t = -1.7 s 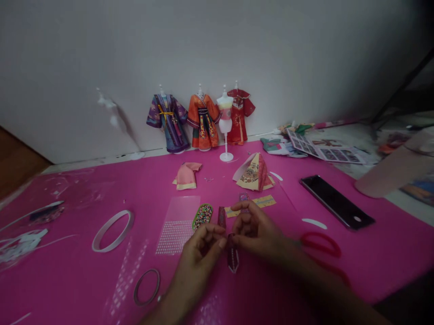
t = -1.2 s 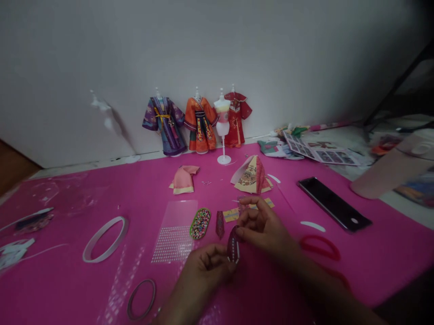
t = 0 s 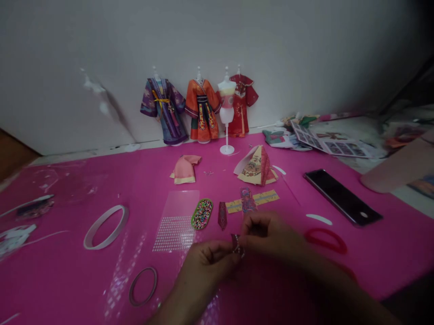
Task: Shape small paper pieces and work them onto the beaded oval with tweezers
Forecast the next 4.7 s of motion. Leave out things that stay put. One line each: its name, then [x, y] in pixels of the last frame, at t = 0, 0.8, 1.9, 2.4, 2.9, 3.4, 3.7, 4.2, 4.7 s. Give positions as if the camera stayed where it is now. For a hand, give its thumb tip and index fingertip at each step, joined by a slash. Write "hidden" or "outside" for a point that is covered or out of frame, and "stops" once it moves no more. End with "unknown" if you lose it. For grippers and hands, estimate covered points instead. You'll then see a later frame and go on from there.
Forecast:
dark red pointed paper piece with pearl beads: [237, 246] [238, 248] [240, 251] [241, 252] [242, 252] [243, 253] [243, 254] [242, 248] [242, 246]
left hand: [250, 255]/[247, 260] [248, 258]/[248, 258] [249, 256]/[247, 265] [246, 257]/[245, 268] [245, 259]/[244, 269] [245, 259]/[245, 268] [245, 260]/[247, 269] [247, 259]/[245, 265] [248, 262]/[242, 268]
right hand: [237, 245]/[243, 244] [237, 244]/[241, 244] [237, 244]/[240, 245] [237, 245]/[239, 245] [236, 244]/[239, 244] [237, 247]/[239, 245] [237, 247]/[240, 245] [238, 215]/[237, 234] [238, 237]/[232, 217]

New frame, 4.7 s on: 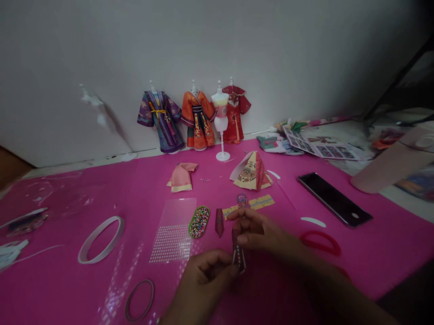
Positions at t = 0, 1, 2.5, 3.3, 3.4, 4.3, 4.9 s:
dark red pointed paper piece with pearl beads: [238, 253] [237, 252] [237, 262] [231, 258] stops
left hand: [244, 268]/[239, 275] [240, 263]/[236, 270] [234, 265]/[232, 276] [230, 251]/[226, 271] [230, 251]/[227, 270] [233, 252]/[230, 271] [234, 250]/[231, 271]
right hand: [234, 244]/[229, 223] [235, 253]/[227, 225] [232, 259]/[224, 231] [230, 255]/[224, 229] [230, 258]/[224, 227] [228, 253]/[230, 230] [225, 253]/[233, 253]

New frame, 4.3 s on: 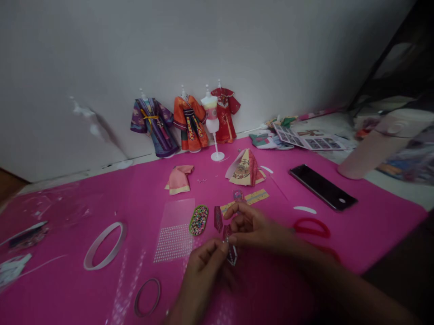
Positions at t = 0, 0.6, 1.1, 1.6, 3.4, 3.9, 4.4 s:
left hand: [230, 243]/[230, 261] [231, 241]/[231, 261] [238, 254]/[233, 269] [238, 253]/[229, 271] [231, 251]/[225, 270] [233, 250]/[227, 269] [232, 253]/[232, 268]
right hand: [226, 244]/[227, 223] [223, 244]/[232, 244] [223, 244]/[234, 246] unknown

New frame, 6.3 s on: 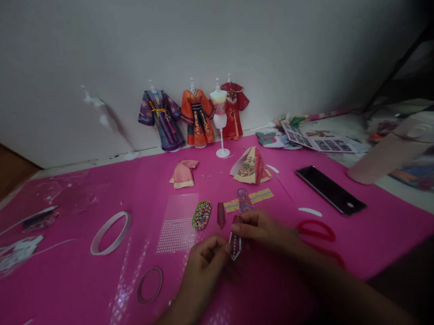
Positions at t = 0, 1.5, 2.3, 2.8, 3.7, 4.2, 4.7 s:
left hand: [232, 243]/[229, 261] [239, 250]/[232, 264] [232, 245]/[227, 261] [232, 246]/[228, 260] [233, 244]/[231, 256] [232, 241]/[229, 251] [236, 246]/[231, 256]
right hand: [227, 229]/[237, 242] [226, 244]/[231, 245] [225, 242]/[231, 243] [226, 238]/[238, 241] [226, 237]/[236, 241] [227, 233]/[237, 239] unknown

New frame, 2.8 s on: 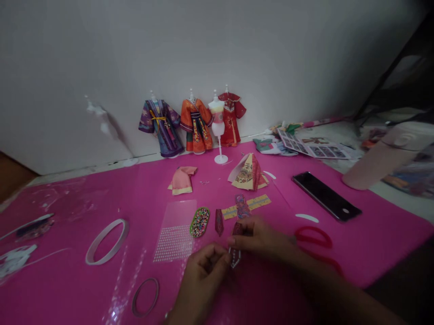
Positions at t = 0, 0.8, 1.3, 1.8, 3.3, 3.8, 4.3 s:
left hand: [230, 254]/[226, 268] [230, 252]/[229, 264] [230, 249]/[227, 259] [233, 254]/[229, 264] [233, 250]/[229, 260] [230, 254]/[226, 265] [230, 251]/[226, 261]

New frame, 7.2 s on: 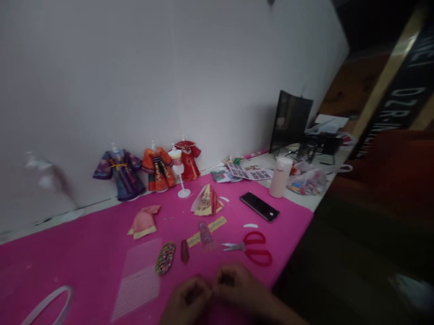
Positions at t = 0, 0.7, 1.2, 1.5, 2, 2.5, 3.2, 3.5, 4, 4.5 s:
dark red pointed paper piece with pearl beads: hidden hidden [216, 300] [217, 301] [215, 301] [216, 289] [218, 287] [219, 288] [217, 287] [213, 288]
right hand: [209, 295]/[214, 294] [212, 299]/[218, 300] [216, 301]/[218, 298] [216, 302]/[219, 300] [215, 302]/[218, 301] [217, 290]/[220, 293] [214, 304]/[218, 300] [216, 309]/[216, 302] [214, 303]/[218, 291] [214, 299]/[220, 297]

